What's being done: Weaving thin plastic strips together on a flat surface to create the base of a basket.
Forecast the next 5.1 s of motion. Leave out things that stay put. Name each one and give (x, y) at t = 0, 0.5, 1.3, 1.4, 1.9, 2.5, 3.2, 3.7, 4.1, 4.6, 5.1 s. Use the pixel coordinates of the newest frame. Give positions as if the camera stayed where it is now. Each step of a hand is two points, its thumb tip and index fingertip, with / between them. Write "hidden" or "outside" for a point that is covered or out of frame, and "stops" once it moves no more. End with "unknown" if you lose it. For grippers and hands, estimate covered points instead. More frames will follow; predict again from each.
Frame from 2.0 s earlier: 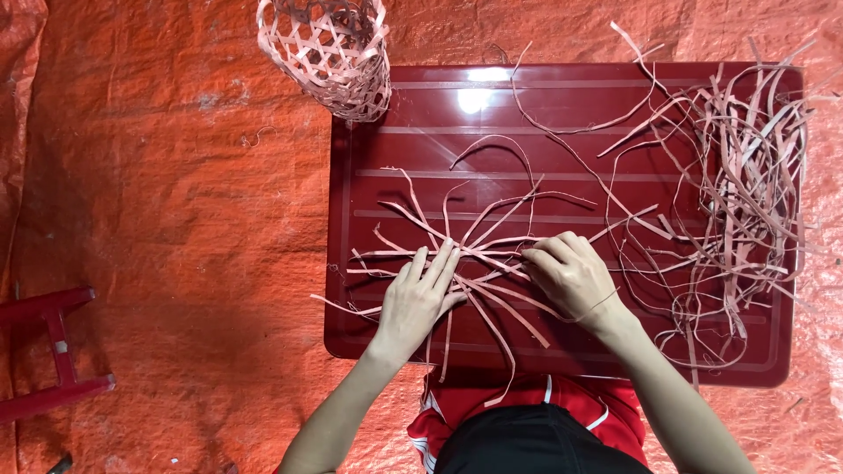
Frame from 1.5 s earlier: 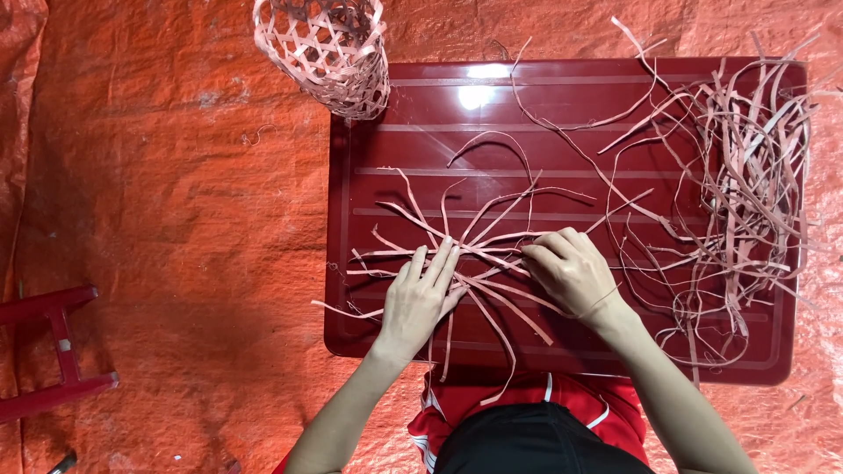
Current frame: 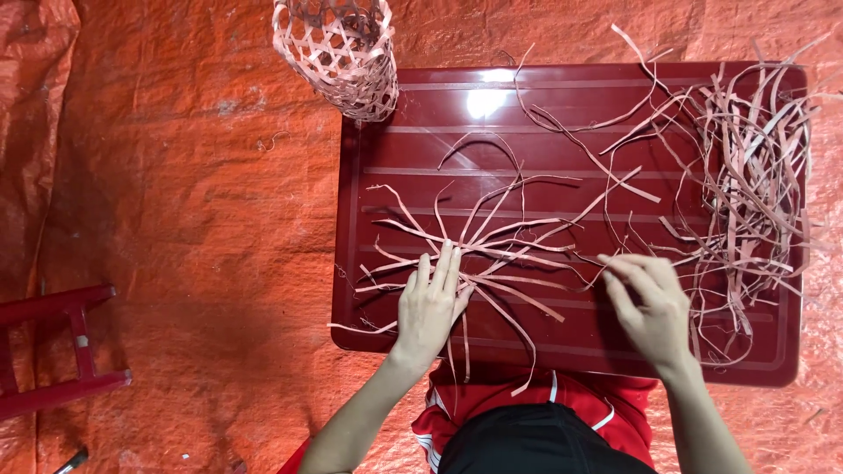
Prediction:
long pink plastic strip: hidden hidden hidden hidden hidden hidden hidden hidden hidden (739, 200) (828, 99)
right hand: (607, 275)/(602, 257) (709, 260)/(711, 249) (500, 266)/(490, 252) (499, 267)/(488, 252) (502, 275)/(499, 251) (723, 205)/(726, 202) (819, 172)/(825, 160) (826, 160)/(839, 147) (730, 198)/(741, 177) (738, 205)/(745, 194) (827, 97)/(833, 90)

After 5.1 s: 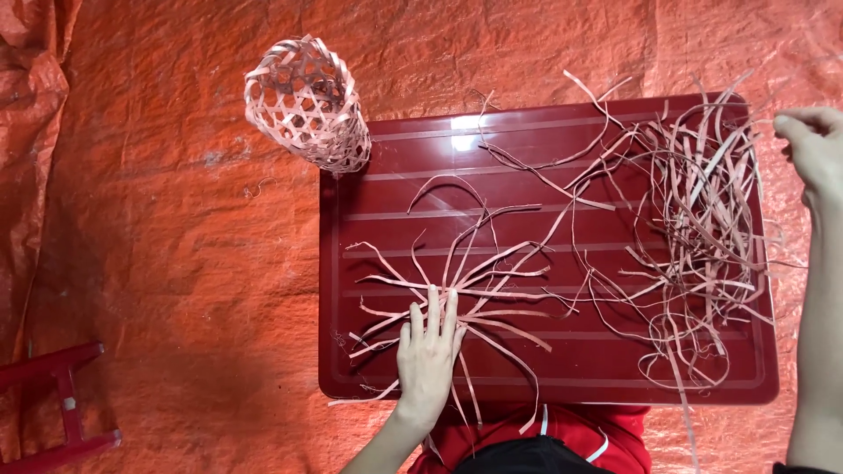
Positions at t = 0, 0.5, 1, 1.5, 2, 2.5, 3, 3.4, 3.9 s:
long pink plastic strip: (774, 121) (778, 86) (741, 102) (672, 130) (459, 236) (441, 253) (465, 267) (466, 269) (460, 285)
right hand: (774, 120)/(778, 112) (779, 78)/(789, 74) unknown

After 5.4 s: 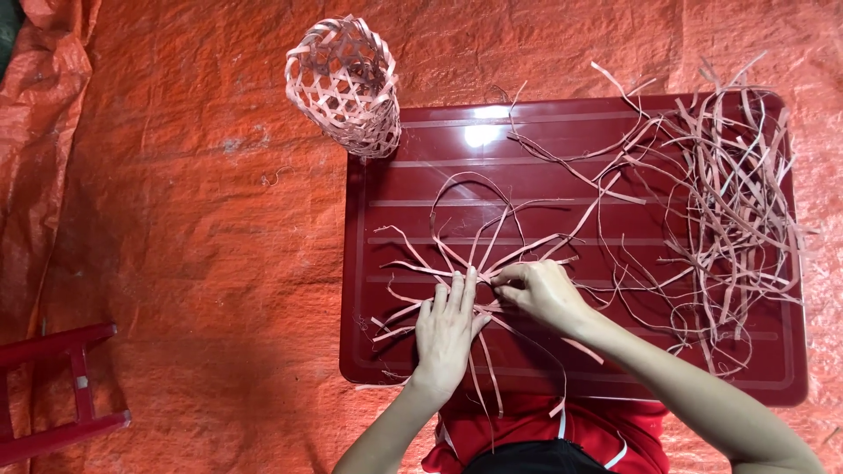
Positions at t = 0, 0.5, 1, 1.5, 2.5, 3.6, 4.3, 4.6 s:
star-shaped woven base of pink strips: (470, 290) (471, 287) (478, 292) (477, 290) (477, 297) (501, 302) (497, 294) (498, 295)
long pink plastic strip: (493, 283) (512, 294) (512, 294) (512, 294) (509, 293) hidden hidden hidden
left hand: (488, 317)/(470, 267) (488, 316)/(472, 268) (482, 314)/(475, 269) (448, 306)/(481, 285) (456, 316)/(489, 302) (515, 325)/(505, 292) (515, 327)/(511, 287) (515, 325)/(512, 287)
right hand: (499, 289)/(494, 281) (541, 282)/(525, 264) (498, 360)/(484, 332) (506, 357)/(480, 334) (488, 364)/(487, 326) (523, 315)/(520, 303) (525, 300)/(521, 288) (527, 302)/(520, 289)

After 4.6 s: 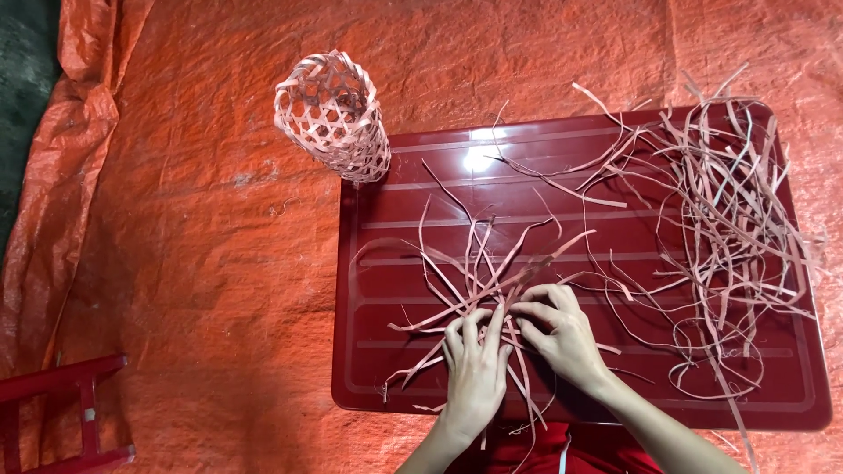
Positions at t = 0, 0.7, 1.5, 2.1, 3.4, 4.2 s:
left hand: (507, 345)/(502, 304) (512, 346)/(502, 304) (500, 343)/(479, 303) stops
right hand: (520, 320)/(512, 307) (520, 324)/(516, 306) (519, 329)/(509, 299) (520, 327)/(510, 299) (545, 357)/(533, 314) (735, 221)/(745, 215)

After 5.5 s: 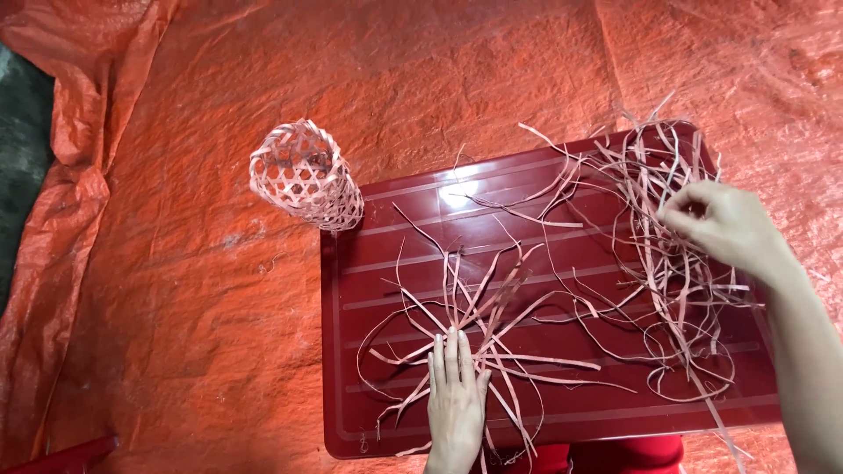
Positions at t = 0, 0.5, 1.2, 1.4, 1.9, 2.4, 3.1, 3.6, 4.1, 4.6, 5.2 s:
curved wide pink plastic strip: hidden hidden hidden hidden (654, 281) (696, 262) (674, 266) stops
wide pink plastic strip: hidden hidden hidden hidden hidden hidden (605, 305) (628, 290) (799, 254) (824, 242) (502, 290)
right hand: (660, 217)/(665, 224) (679, 212)/(664, 202) (680, 211)/(675, 210) (678, 214)/(679, 206) (646, 305)/(650, 286) (705, 280)/(688, 264) (606, 313)/(607, 305) (639, 304)/(628, 288) (807, 289)/(795, 275) outside/(828, 238) (523, 311)/(505, 299)

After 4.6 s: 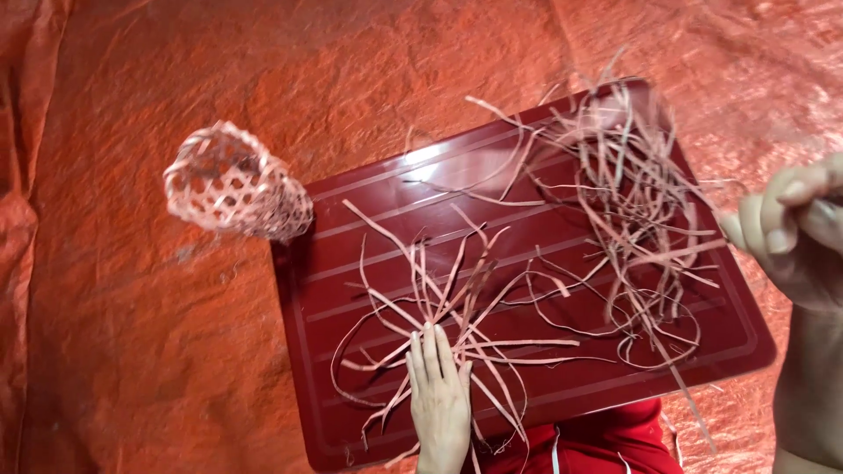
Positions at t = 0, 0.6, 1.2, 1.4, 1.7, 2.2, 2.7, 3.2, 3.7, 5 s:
wide pink plastic strip: (788, 205) (465, 296) (760, 201) (715, 203) (539, 312) (416, 274) (413, 274) (403, 328) (427, 314) (432, 313)
right hand: (810, 214)/(791, 201) (490, 316)/(470, 305) (757, 217)/(731, 193) (752, 221)/(727, 199) (566, 328)/(547, 328) (418, 278)/(419, 283) (413, 276)/(416, 279) (409, 323)/(396, 320) (455, 316)/(426, 305) (453, 314)/(434, 305)

